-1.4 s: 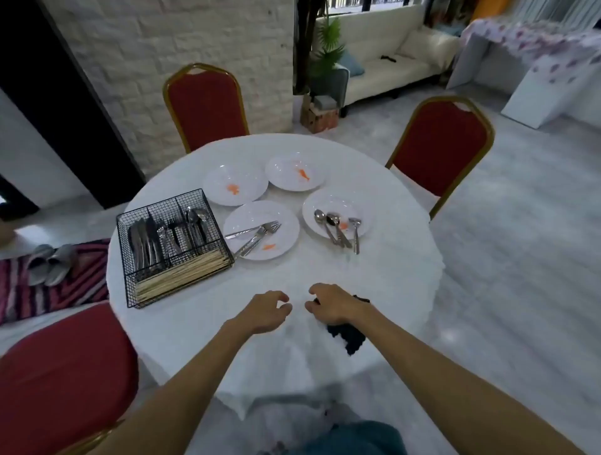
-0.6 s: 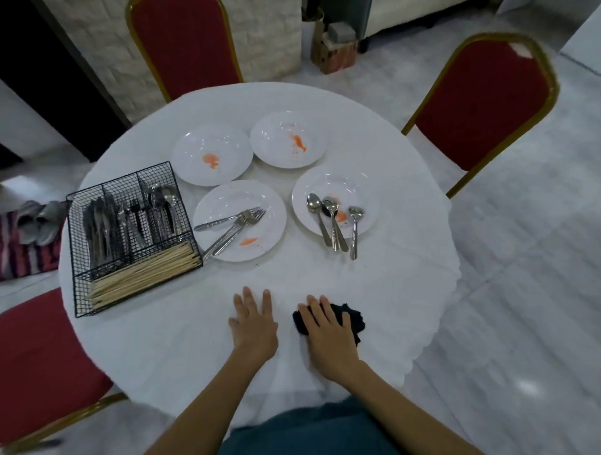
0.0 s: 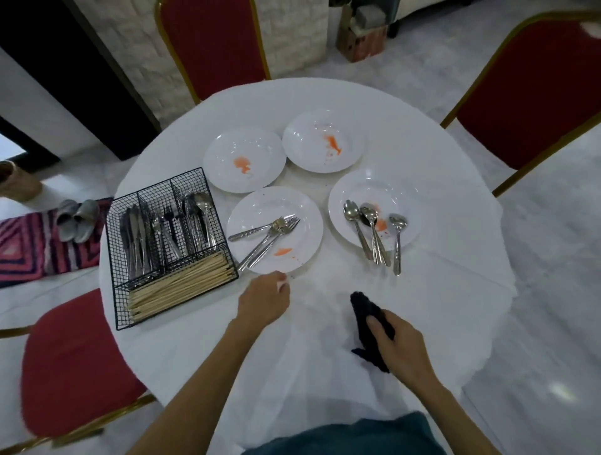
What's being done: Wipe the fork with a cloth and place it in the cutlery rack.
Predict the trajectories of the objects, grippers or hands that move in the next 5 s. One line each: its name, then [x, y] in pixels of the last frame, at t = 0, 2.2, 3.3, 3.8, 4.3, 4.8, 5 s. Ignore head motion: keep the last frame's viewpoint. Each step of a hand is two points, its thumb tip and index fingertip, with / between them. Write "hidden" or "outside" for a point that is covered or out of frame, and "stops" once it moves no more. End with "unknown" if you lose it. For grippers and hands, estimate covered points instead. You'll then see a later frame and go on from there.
black cloth: [370, 330] hidden [378, 275] [370, 313] [341, 317] [312, 309] [302, 309]
silver fork: [261, 246] hidden [406, 341] [397, 352] [360, 351] [259, 274] [230, 279]

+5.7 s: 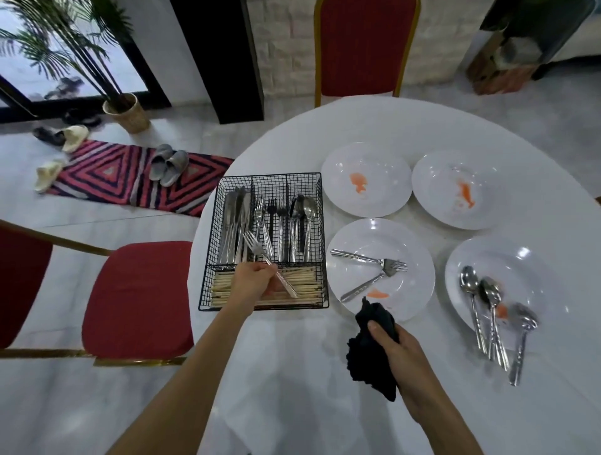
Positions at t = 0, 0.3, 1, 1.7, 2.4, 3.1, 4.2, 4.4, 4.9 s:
black cloth: [372, 349] [365, 344] [380, 362] [384, 373] [483, 447] [489, 401] [491, 413] [540, 420] [483, 407]
silver fork: [269, 263] [255, 259] [240, 234] [269, 220] [274, 225] stops
silver fork: [370, 282] [370, 282] [370, 282] [370, 282] [399, 303] [480, 420] [496, 445] [499, 450] [480, 430]
left hand: [274, 268]/[276, 274] [256, 256]/[258, 261] [238, 232]/[239, 231] [281, 238]/[284, 230] [390, 322]/[382, 318] [473, 433]/[480, 454] [488, 446]/outside outside outside
right hand: [371, 322]/[364, 321] [362, 319]/[355, 321] [377, 334]/[370, 335] [385, 345]/[376, 345] [515, 418]/[476, 406] [524, 385]/[492, 377] [498, 411]/[481, 393] [544, 411]/[538, 406] [483, 413]/[467, 397]

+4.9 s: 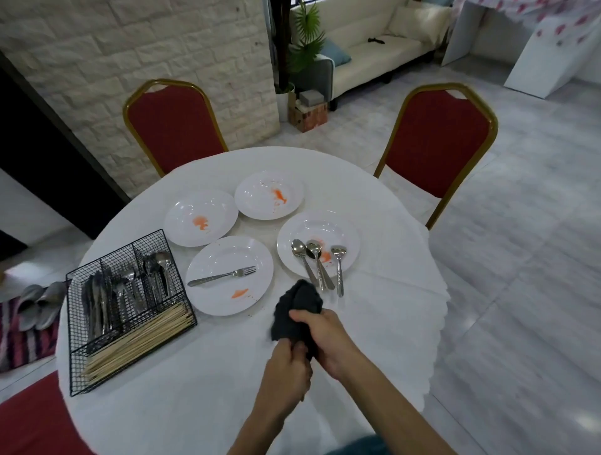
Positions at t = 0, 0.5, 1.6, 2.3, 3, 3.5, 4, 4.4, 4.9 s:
black cloth: [296, 314] [331, 308] [282, 359] [277, 359] [264, 348] [249, 332] [258, 327] [255, 319] [278, 302]
silver fork: [293, 328] [283, 325] [284, 387] [260, 353] [222, 330] [171, 301] [130, 284] stops
silver fork: [222, 277] [222, 277] [222, 277] [222, 277] [222, 277] [222, 277] [222, 277] [222, 277] [246, 280]
left hand: [299, 343]/[307, 355] [275, 349]/[284, 361] [261, 345]/[276, 355] [238, 333]/[247, 338] [231, 332]/[241, 335] [172, 299]/[177, 300] [123, 281]/[124, 277] [196, 271]/[200, 264] [241, 295]/[240, 303]
right hand: [292, 316]/[289, 316] [331, 300]/[321, 299] [261, 359]/[260, 360] [254, 362]/[256, 362] [246, 347]/[246, 349] [232, 329]/[236, 335] [241, 324]/[245, 331] [243, 297]/[250, 309] [285, 292]/[277, 290]

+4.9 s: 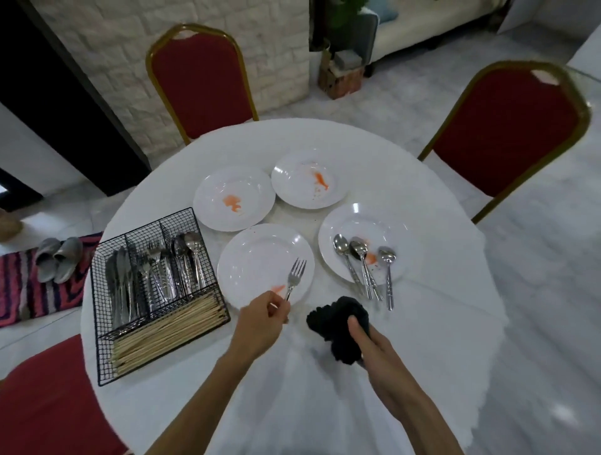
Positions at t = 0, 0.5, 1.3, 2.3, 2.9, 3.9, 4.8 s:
black cloth: [339, 326] [376, 309] [411, 314] [335, 380] [320, 384] [264, 344] [284, 338]
silver fork: [291, 284] [368, 357] [346, 358] [310, 351] [289, 348] [158, 291] [148, 266]
left hand: [287, 302]/[285, 311] [353, 366]/[360, 383] [336, 374]/[345, 394] [282, 326]/[290, 332] [275, 333]/[285, 342] [161, 289]/[168, 292] [157, 289]/[166, 280]
right hand: [350, 317]/[336, 310] [382, 305]/[375, 301] [412, 308]/[400, 300] [327, 374]/[318, 360] [310, 378]/[303, 361] [257, 340]/[256, 326] [277, 331]/[274, 325]

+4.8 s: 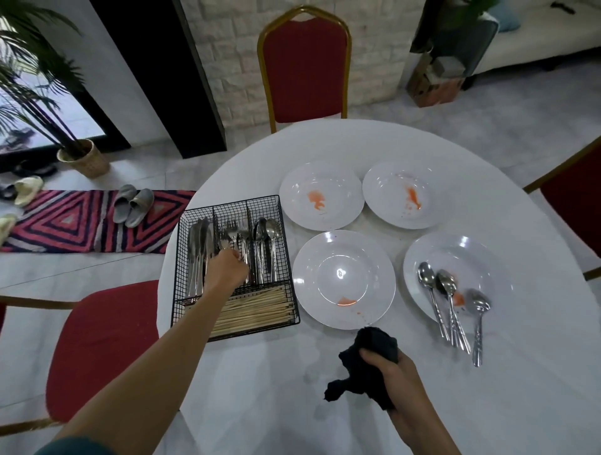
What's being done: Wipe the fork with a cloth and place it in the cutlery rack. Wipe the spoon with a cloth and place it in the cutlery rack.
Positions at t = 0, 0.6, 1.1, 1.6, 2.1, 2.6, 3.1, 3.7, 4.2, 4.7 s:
black cloth: [365, 366] [432, 402] outside [530, 419] [490, 380] [486, 397] outside [522, 423] [496, 390] [489, 428]
silver fork: [234, 246] [248, 257] stops
silver spoon: [433, 296] [433, 296] [433, 296] [455, 329] [439, 408] hidden hidden [450, 408] [444, 419] outside
left hand: [236, 269]/[246, 263] [368, 318]/[378, 315] [466, 340]/[463, 352] [463, 378]/[471, 394] [479, 453]/[478, 445] [491, 434]/outside [441, 452]/outside [472, 432]/outside [478, 417]/[479, 439] [462, 377]/[470, 397]
right hand: [360, 356]/[355, 347] [429, 387]/[421, 378] outside/[545, 454] [578, 416]/[526, 391] [488, 375]/[479, 357] [483, 391]/[481, 373] outside/[446, 447] [508, 414]/[509, 399] [491, 379]/[495, 363] [473, 413]/[471, 404]

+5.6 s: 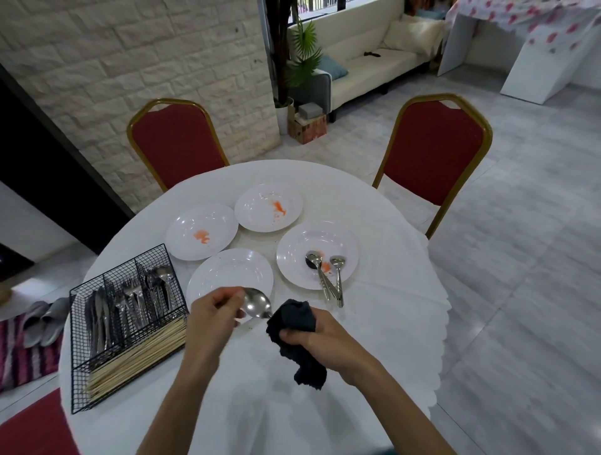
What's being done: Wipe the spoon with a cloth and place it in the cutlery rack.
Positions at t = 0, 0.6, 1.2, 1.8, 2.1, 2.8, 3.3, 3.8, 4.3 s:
black cloth: [296, 340] [294, 355] [292, 353] [289, 370] [298, 362] [304, 358] [305, 360] [328, 357] [334, 352]
silver spoon: [267, 314] [253, 322] [245, 322] [227, 344] [228, 349] [224, 338] stops
left hand: [242, 295]/[250, 292] [221, 302]/[227, 297] [215, 305]/[220, 304] [238, 352]/[246, 356] [236, 357]/[241, 360] [233, 341]/[238, 355] [258, 335]/[260, 347] [295, 280]/[294, 280] [322, 294]/[321, 301]
right hand: [284, 334]/[278, 328] [277, 349]/[274, 343] [279, 349]/[275, 343] [277, 366]/[275, 359] [287, 357]/[285, 353] [293, 353]/[292, 349] [295, 355]/[292, 351] [317, 350]/[315, 346] [324, 344]/[322, 340]

